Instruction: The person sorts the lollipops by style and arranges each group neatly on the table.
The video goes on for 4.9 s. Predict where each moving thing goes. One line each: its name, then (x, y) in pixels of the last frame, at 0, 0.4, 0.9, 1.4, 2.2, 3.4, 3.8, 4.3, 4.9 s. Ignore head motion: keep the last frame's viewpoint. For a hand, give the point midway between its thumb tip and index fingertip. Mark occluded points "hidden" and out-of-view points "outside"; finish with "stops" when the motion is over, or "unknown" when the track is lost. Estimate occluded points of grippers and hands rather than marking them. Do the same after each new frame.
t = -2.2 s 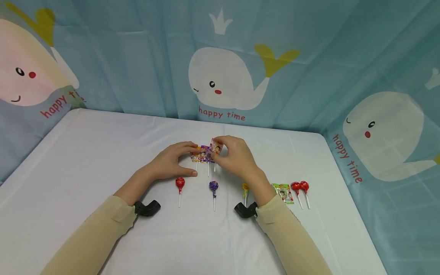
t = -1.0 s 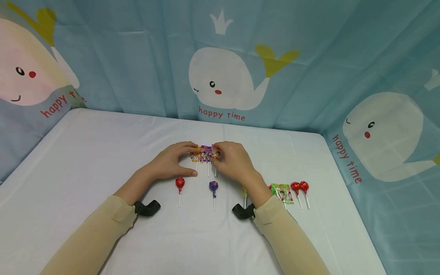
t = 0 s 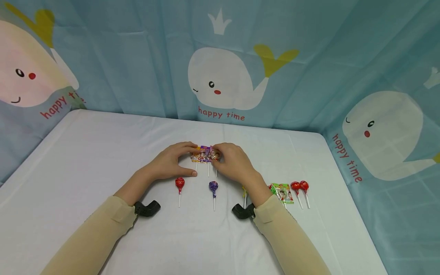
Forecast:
right hand: (208, 155) (208, 155) (207, 154) (203, 155) (203, 159) (210, 164) (213, 168) (223, 171) (233, 174)

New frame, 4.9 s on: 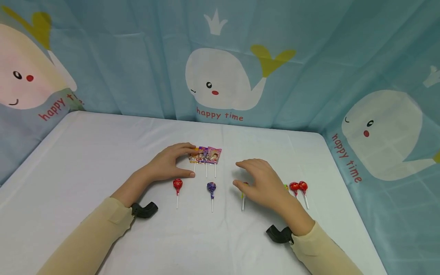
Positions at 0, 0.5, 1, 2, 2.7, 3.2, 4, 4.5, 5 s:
right hand: (231, 175) (242, 177) (250, 179) (265, 187) (276, 192) stops

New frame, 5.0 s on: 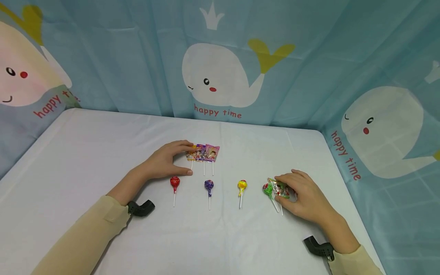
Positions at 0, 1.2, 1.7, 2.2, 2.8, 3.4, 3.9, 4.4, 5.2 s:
flat lollipop in green wrapper: (280, 189) (277, 184) (276, 179) (272, 175) (267, 169) (261, 166) (256, 160) (251, 157) (241, 152)
right hand: (273, 189) (271, 185) (270, 182) (265, 177) (260, 172) (255, 168) (249, 164) (244, 161) (233, 154)

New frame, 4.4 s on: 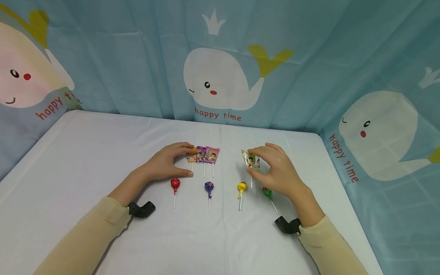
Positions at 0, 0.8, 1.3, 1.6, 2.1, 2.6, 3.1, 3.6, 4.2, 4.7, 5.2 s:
flat lollipop in green wrapper: (251, 159) (241, 153) (234, 150) (230, 148) (226, 147) (224, 150) (222, 154) stops
right hand: (244, 162) (233, 155) (226, 151) (222, 149) (218, 147) (215, 150) (213, 154) (213, 156) (213, 156) (211, 159) (208, 169)

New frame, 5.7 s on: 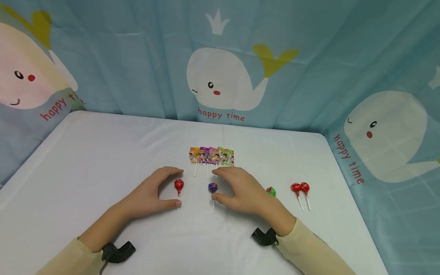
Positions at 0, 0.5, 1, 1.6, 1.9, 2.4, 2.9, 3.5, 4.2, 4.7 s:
purple round lollipop: (212, 188) (212, 188) (212, 188) (209, 187) (204, 185) (194, 185) stops
right hand: (208, 186) (207, 198) (206, 200) (203, 198) (197, 196) (187, 196) (185, 196) (185, 196) (194, 197) (201, 196)

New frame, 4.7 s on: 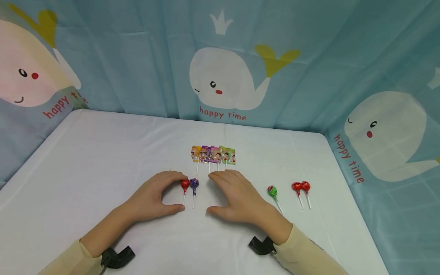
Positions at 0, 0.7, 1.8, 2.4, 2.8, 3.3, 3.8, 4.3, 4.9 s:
yellow round lollipop: hidden hidden (247, 185) (247, 186) (246, 187) (245, 185) (241, 183) (234, 182) (221, 182)
right hand: (204, 194) (221, 195) (239, 197) (239, 195) (236, 198) (236, 197) (233, 194) (225, 194) (214, 193)

